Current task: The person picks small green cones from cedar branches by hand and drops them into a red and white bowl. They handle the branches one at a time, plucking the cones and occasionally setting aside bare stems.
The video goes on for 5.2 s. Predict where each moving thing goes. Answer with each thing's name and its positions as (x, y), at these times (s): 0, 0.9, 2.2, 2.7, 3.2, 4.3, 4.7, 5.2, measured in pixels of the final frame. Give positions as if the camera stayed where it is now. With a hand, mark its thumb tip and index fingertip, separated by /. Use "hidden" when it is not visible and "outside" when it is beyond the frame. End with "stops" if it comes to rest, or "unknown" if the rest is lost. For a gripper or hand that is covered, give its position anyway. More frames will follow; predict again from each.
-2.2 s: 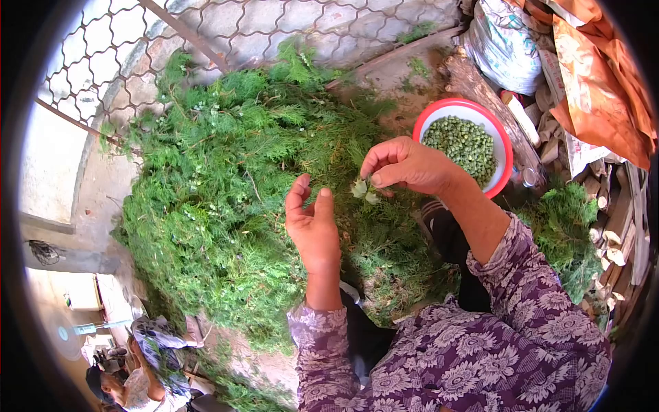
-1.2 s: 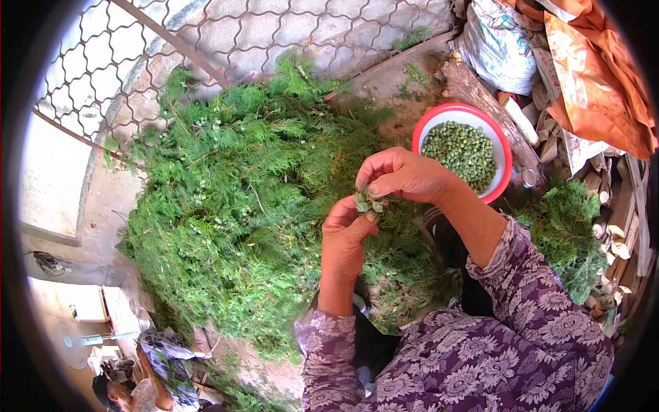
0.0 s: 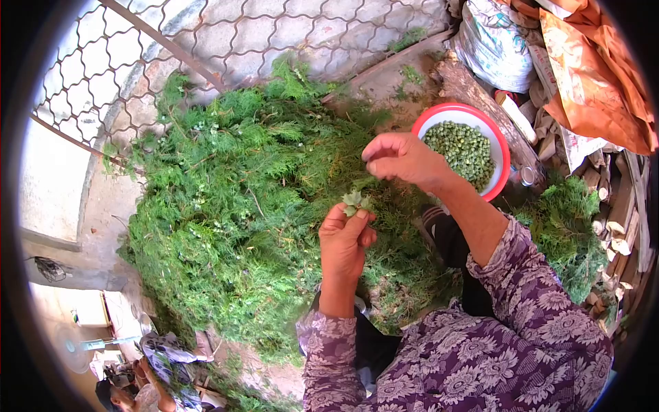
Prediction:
small cedar sprig with green cones: (356, 203) (351, 202) (343, 204) (357, 202) (359, 204) (336, 200) (339, 204) (351, 218)
handful of small green cones: hidden hidden (364, 184) (380, 185) (389, 193) hidden hidden hidden
left hand: (362, 210)/(360, 205) (355, 208)/(356, 204) (350, 209)/(353, 205) (364, 210)/(363, 202) (362, 209)/(362, 205) (337, 204)/(340, 201) (334, 201)/(343, 195) (355, 227)/(367, 219)
right hand: (372, 172)/(366, 166) (359, 185)/(355, 193) (364, 176)/(356, 180) (362, 199)/(362, 191) (369, 186)/(367, 193) (444, 138)/(443, 123) (376, 233)/(353, 197) (376, 265)/(358, 226)

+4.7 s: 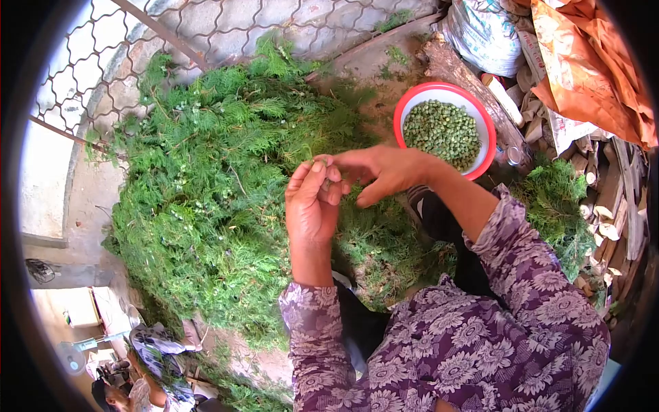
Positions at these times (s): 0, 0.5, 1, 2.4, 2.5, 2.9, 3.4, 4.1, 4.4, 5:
small cedar sprig with green cones: (323, 167) (336, 181) hidden hidden hidden hidden hidden hidden hidden hidden
leafy cedar branch with woody stem: hidden hidden hidden (352, 234) (352, 234) (352, 234) (350, 237) (335, 206) (298, 179) (297, 205)
left hand: (318, 163)/(327, 158) (340, 189)/(352, 181) (310, 186)/(321, 178) (244, 188)/(253, 182) (242, 190)/(251, 184) (240, 191)/(249, 184) (232, 204)/(241, 197) (234, 204)/(244, 197) (283, 181)/(256, 172) (270, 178)/(267, 169)
right hand: (362, 199)/(337, 163) (363, 231)/(343, 191) (486, 192)/(486, 188) (383, 267)/(381, 267) (382, 271)/(380, 271) (364, 259)/(367, 253) (358, 257)/(354, 251) (364, 222)/(361, 217) (332, 202)/(328, 198) (328, 220)/(324, 212)

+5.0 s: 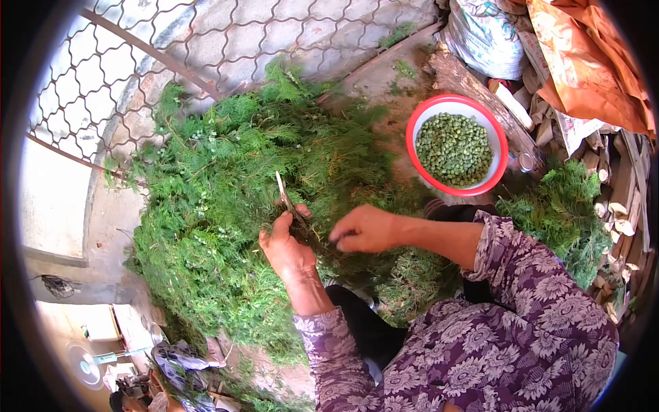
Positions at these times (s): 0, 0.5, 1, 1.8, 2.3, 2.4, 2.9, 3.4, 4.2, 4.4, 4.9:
leafy cedar branch with woody stem: (314, 235) (333, 207) (350, 189) (349, 196) (342, 198) (344, 196) (347, 196) (344, 198) (340, 199) (342, 199) (335, 200)
left hand: (287, 212)/(284, 203) (324, 216)/(342, 224) (362, 209)/(360, 207) (337, 197)/(326, 189) (323, 194)/(322, 195) (327, 193)/(326, 194) (337, 193)/(336, 191) (331, 195)/(332, 196) (322, 196)/(326, 196) (325, 196)/(331, 196) (313, 196)/(326, 200)
right hand: (343, 247)/(339, 239) (338, 185)/(335, 199) (346, 178)/(345, 191) (351, 240)/(364, 235) (362, 195)/(362, 190) (363, 174)/(363, 171) (348, 185)/(352, 180) (354, 173)/(354, 176) (343, 200)/(340, 190) (341, 200)/(339, 190) (354, 193)/(343, 195)

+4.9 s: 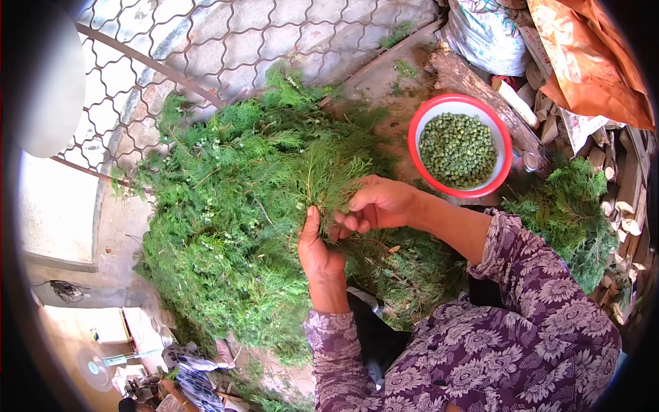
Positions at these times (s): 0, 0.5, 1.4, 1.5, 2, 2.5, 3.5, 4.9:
leafy cedar branch with woody stem: (332, 210) (339, 211) (348, 208) (348, 208) (353, 200) (358, 199) (365, 221) (367, 227)
left hand: (310, 206)/(323, 210) (320, 210)/(325, 213) (335, 214)/(336, 203) (338, 214)/(338, 203) (342, 205)/(340, 198) (344, 206)/(341, 204) (353, 215)/(354, 205) (364, 221)/(364, 215)
right hand: (349, 203)/(338, 206) (344, 193)/(344, 197) (356, 208)/(341, 208) (355, 209)/(343, 208) (357, 201)/(351, 201) (365, 188)/(368, 186) (365, 202)/(356, 204) (364, 216)/(362, 209)

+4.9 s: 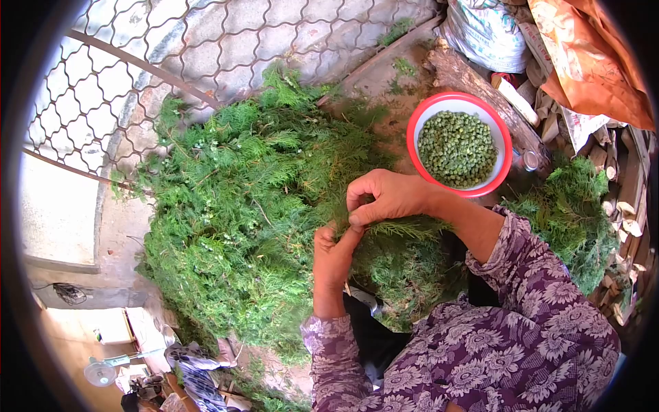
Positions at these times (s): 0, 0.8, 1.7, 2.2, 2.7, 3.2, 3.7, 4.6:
leafy cedar branch with woody stem: (360, 232) (331, 215) (292, 224) (312, 219) (352, 192) (342, 211) (320, 211) (314, 215)
left hand: (358, 226)/(358, 220) (296, 224)/(309, 220) (249, 226)/(262, 235) (259, 223)/(273, 202) (366, 231)/(331, 198) (342, 215)/(335, 206) (296, 218)/(288, 209) (293, 222)/(283, 212)
right hand: (357, 221)/(356, 213) (436, 110)/(436, 92) (353, 255)/(345, 242) (341, 221)/(345, 217) (351, 156)/(356, 169) (352, 158)/(351, 172) (360, 160)/(358, 169) (365, 226)/(357, 216)

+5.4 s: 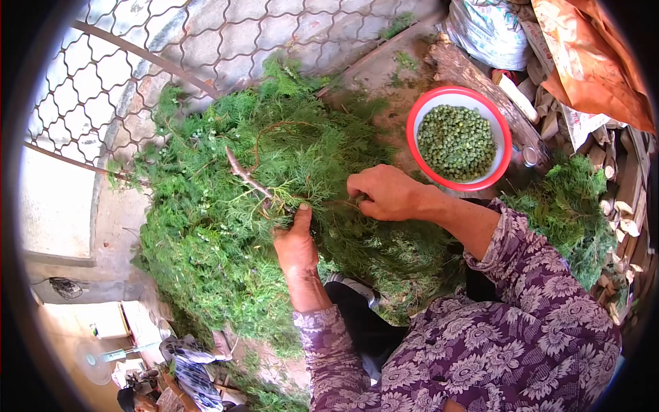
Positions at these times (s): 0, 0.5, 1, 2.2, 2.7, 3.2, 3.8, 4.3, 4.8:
leafy cedar branch with woody stem: (321, 198) (315, 200) (311, 202) (318, 199) (312, 199) (312, 197) (308, 204) (285, 204) (291, 198)
left hand: (304, 204)/(295, 196) (286, 209)/(275, 203) (298, 201)/(290, 198) (308, 200)/(299, 193) (299, 204)/(291, 200) (297, 203)/(284, 198) (281, 207)/(272, 202) (254, 223)/(251, 216) (265, 216)/(255, 207)
right hand: (365, 203)/(360, 194) (391, 191)/(388, 189) (346, 223)/(343, 219) (353, 223)/(347, 217) (350, 198)/(346, 190) (349, 175)/(349, 185) (349, 169)/(347, 168) (431, 104)/(435, 85) (364, 194)/(360, 184)

